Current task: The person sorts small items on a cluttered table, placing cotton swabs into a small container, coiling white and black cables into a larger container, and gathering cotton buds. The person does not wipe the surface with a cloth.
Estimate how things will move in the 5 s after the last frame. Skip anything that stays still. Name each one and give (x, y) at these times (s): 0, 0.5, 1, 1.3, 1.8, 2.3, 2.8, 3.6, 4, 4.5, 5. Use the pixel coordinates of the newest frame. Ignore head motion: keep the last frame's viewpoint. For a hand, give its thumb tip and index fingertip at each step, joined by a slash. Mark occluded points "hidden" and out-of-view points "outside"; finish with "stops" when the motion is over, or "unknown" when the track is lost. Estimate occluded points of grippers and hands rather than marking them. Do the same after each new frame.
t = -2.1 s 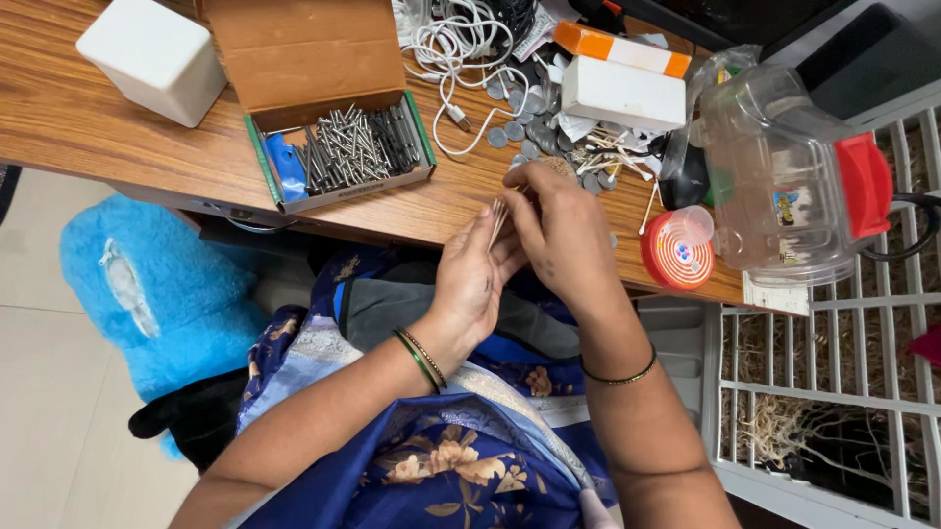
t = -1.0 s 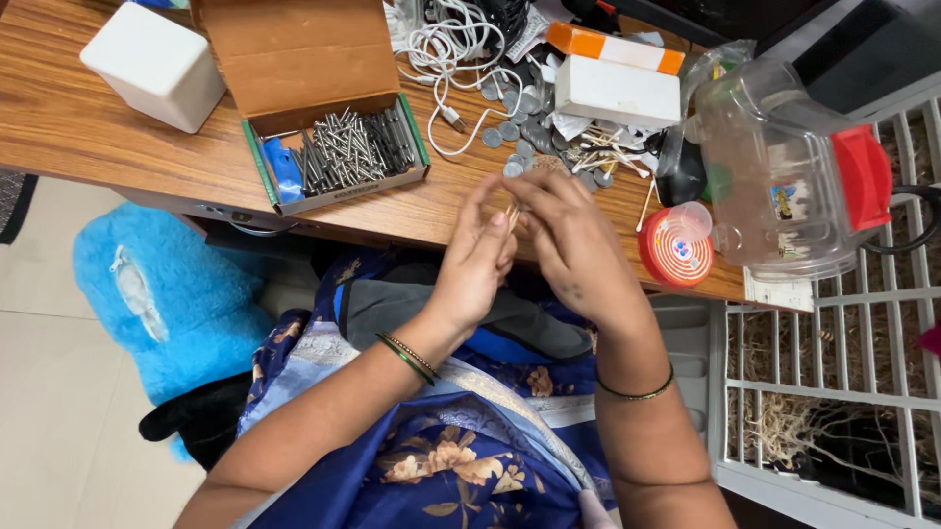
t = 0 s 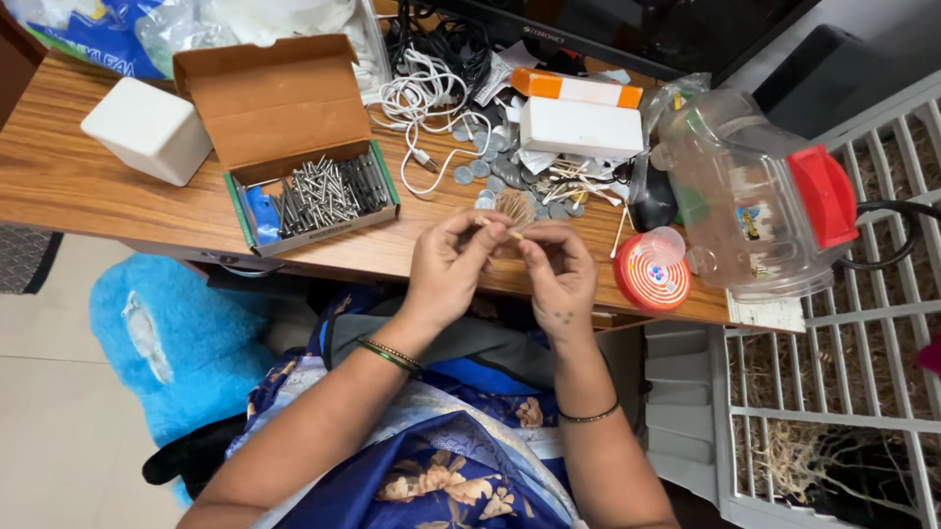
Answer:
bunch of wooden toothpicks: (507, 231) (502, 208) hidden hidden hidden hidden hidden hidden hidden hidden hidden
small clear toothpick container: (513, 209) (513, 209) (513, 209) (513, 209) (511, 198) (504, 192) (504, 190) (501, 196) (486, 184) (490, 204) (476, 205)
bunch of cotton swabs: (579, 184) (579, 184) (579, 184) (579, 184) (579, 184) (563, 177) (568, 200) (569, 199) (585, 200) stops
left hand: (500, 227)/(509, 223) (516, 204)/(511, 195) (535, 236)/(526, 168) (538, 251)/(533, 181) (510, 227)/(505, 152) (514, 220)/(493, 145) (514, 228)/(499, 150) (507, 222)/(499, 150) (464, 247)/(453, 169) (316, 166)/(208, 82) (454, 262)/(443, 206)
right hand: (527, 245)/(528, 239) (548, 235)/(550, 232) (547, 235)/(548, 232) (546, 233)/(546, 231) (565, 229)/(566, 224) (590, 184)/(576, 147) (589, 215)/(576, 198) (572, 201)/(572, 182) (500, 214)/(499, 154) (415, 212)/(419, 162) (481, 227)/(471, 179)

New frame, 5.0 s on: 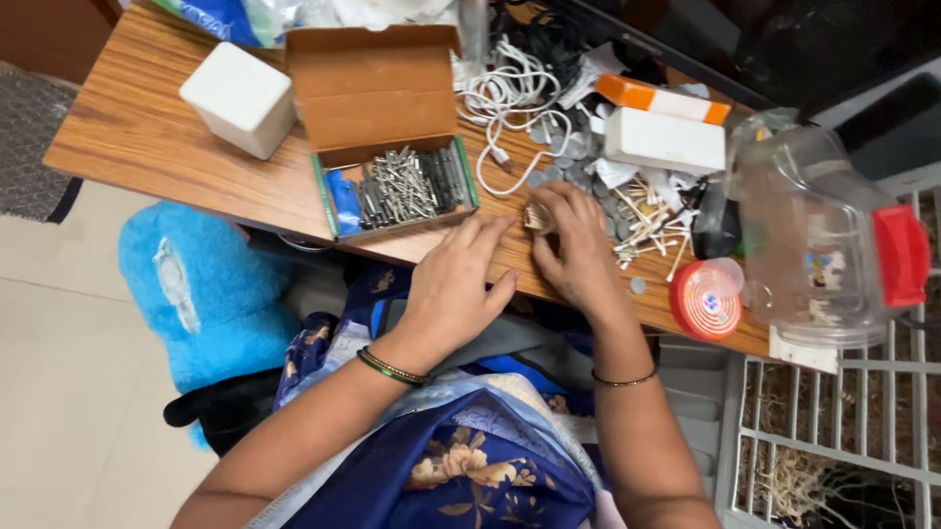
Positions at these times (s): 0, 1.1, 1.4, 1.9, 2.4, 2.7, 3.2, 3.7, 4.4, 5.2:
small clear toothpick container: (540, 219) (520, 227) (520, 227) (520, 227) (520, 227) (520, 227) (550, 228) (554, 208) (679, 268) (666, 254)
Oxford cardboard box of nails: (393, 184) (382, 198) (351, 218) (176, 239) (161, 175) (180, 158) stops
white square plastic container: (240, 98) (240, 98) (240, 98) (240, 98) (202, 59) (209, 109) (193, 95) stops
round white plastic tub: outside outside outside outside outside outside outside (418, 118) (396, 123) (396, 123)
white USB cable: (515, 144) (515, 144) (515, 144) (515, 144) (515, 144) (515, 144) (515, 144) (515, 144) (515, 144) (518, 190)
left hand: (514, 274)/(511, 218) (364, 273)/(325, 184) (327, 277)/(309, 205) (167, 296)/(137, 228) (128, 234)/(118, 151) (196, 247)/(78, 88) (410, 24)/outside (426, 170)/(392, 148) (512, 233)/(515, 198) (512, 250)/(525, 228)
right hand: (538, 239)/(536, 192) (414, 250)/(492, 169) (405, 252)/(417, 200) (251, 189)/(252, 122) (213, 95)/(213, 22) (234, 140)/(251, 66) (522, 231)/(552, 182) (541, 217)/(556, 174) (655, 275)/(697, 237) (542, 200)/(557, 168)

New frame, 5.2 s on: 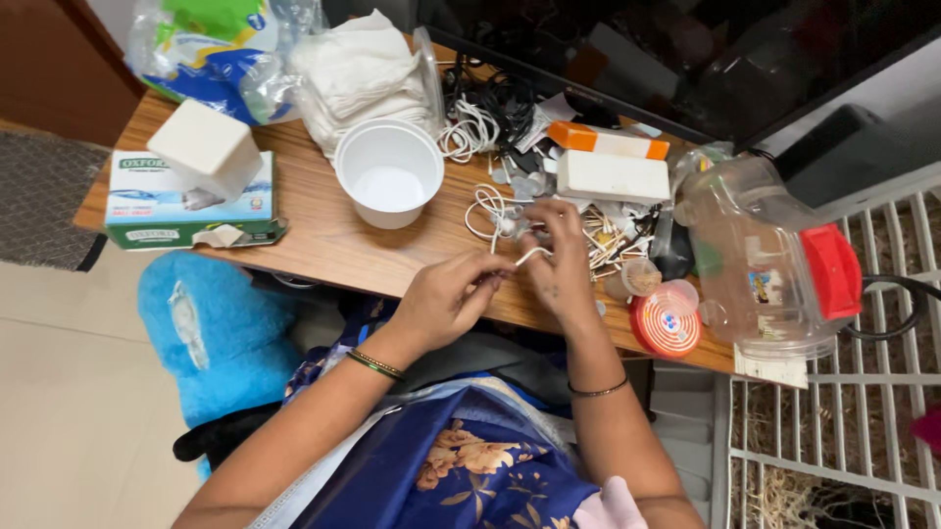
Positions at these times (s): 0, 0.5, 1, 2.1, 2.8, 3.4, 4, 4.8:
white USB cable: (501, 229) (505, 256) (501, 244) (523, 235) (531, 273) (507, 258) (515, 245) (469, 273)
left hand: (493, 281)/(504, 261) (483, 272)/(494, 231) (482, 252)/(484, 230) (522, 248)/(526, 238) (509, 255)/(531, 253) (505, 218)/(525, 225) (480, 252)/(502, 218) (356, 164)/(382, 170)
right hand: (521, 237)/(532, 208) (540, 251)/(529, 246) (563, 248)/(552, 245) (547, 261)/(567, 227) (587, 252)/(609, 211) (513, 280)/(519, 249) (607, 258)/(611, 253) (618, 288)/(608, 268)

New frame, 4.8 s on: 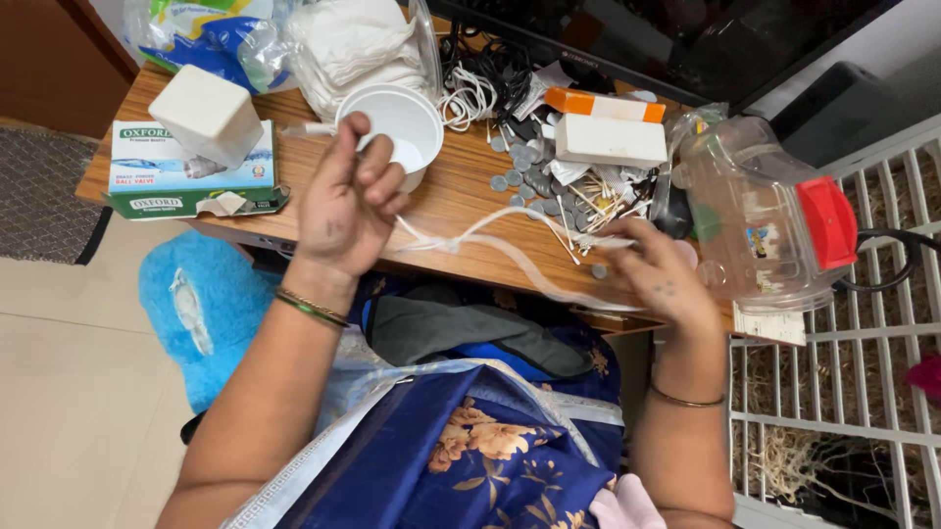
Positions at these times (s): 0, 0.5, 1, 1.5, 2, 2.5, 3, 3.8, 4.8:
white USB cable: (463, 240) (475, 259) (523, 254) (470, 200) (507, 224) (538, 312) (507, 239) (490, 198) (475, 230)
left hand: (341, 123)/(369, 130) (432, 124)/(474, 127) (507, 228)/(521, 232) (411, 162)/(430, 136) (478, 193)/(525, 180) (552, 284)/(558, 221) (499, 188)/(526, 178) (483, 171)/(511, 182) (510, 254)/(482, 250)
right hand: (613, 250)/(602, 231) (478, 284)/(478, 260) (555, 215)/(553, 212) (607, 192)/(600, 183) (497, 250)/(489, 234) (542, 281)/(532, 277) (503, 253)/(495, 250) (487, 263)/(483, 263) (524, 256)/(525, 249)

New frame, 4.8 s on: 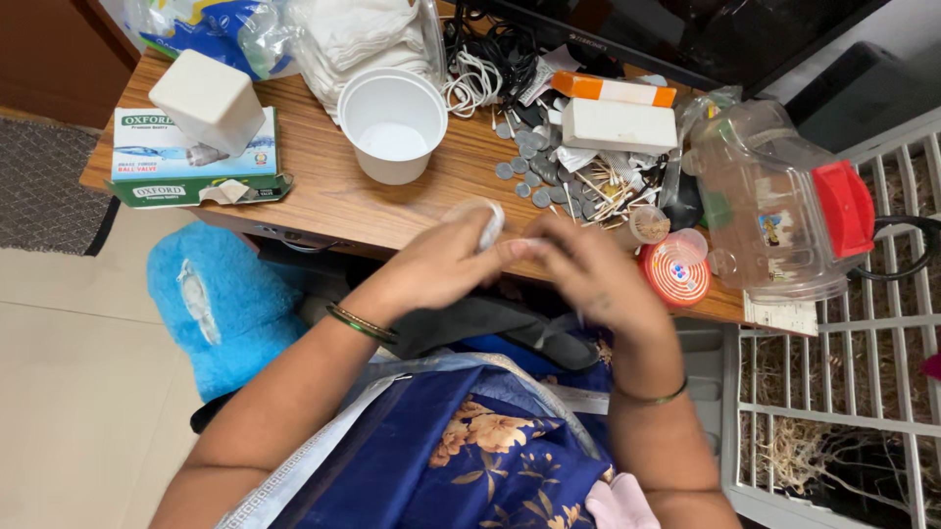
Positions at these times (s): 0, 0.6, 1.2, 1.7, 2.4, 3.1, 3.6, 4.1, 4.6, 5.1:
round white plastic tub: (393, 123) (393, 123) (393, 123) (393, 123) (393, 123) (393, 123) (393, 123) (404, 117) (398, 119) (423, 127)
white USB cable: (482, 223) (458, 188) (470, 177) (526, 257) (503, 242) (365, 58) (356, 70) (346, 82) stops
white USB cable: (472, 85) (472, 85) (472, 85) (472, 85) (472, 85) (472, 85) (472, 85) (481, 67) (496, 77) (472, 63)
left hand: (517, 248)/(489, 243) (518, 220)/(481, 198) (522, 210)/(504, 169) (536, 284)/(524, 309) (524, 236)/(524, 196) (416, 81)/(396, 83) (419, 151)/(417, 140) (409, 131)/(396, 82) (397, 122)/(364, 70) (452, 206)/(403, 96)
right hand: (532, 250)/(533, 243) (507, 261)/(495, 242) (482, 271)/(474, 257) (533, 239)/(521, 241) (538, 213)/(535, 212) (482, 207)/(482, 192) (474, 184)/(476, 177) (468, 128)/(475, 115) (528, 78)/(522, 88) (473, 80)/(482, 64)

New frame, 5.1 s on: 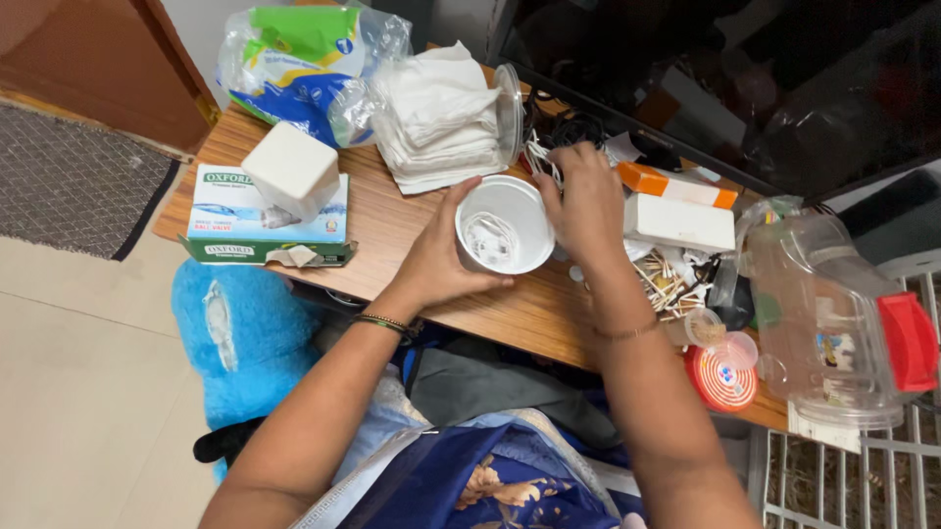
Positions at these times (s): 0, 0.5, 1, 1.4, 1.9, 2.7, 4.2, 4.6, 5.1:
round white plastic tub: (503, 226) (516, 227) stops
white USB cable: (543, 157) (536, 156) (586, 154) (604, 172) (645, 144) (515, 237) (511, 252) stops
coiled black cable: hidden hidden (579, 165) (579, 165) (579, 165) (579, 165) (513, 237) (518, 231) (518, 231)
dark wire with white connector: hidden hidden hidden hidden (572, 145) (572, 145) (572, 145) (538, 136) (581, 148)
right hand: (540, 171)/(550, 156) (554, 166)/(560, 161) (618, 164)/(620, 158) (634, 178)/(636, 172) (659, 167)/(668, 167) (530, 234)/(527, 228) (521, 251)/(526, 245) (541, 156)/(536, 117) (604, 162)/(595, 140)

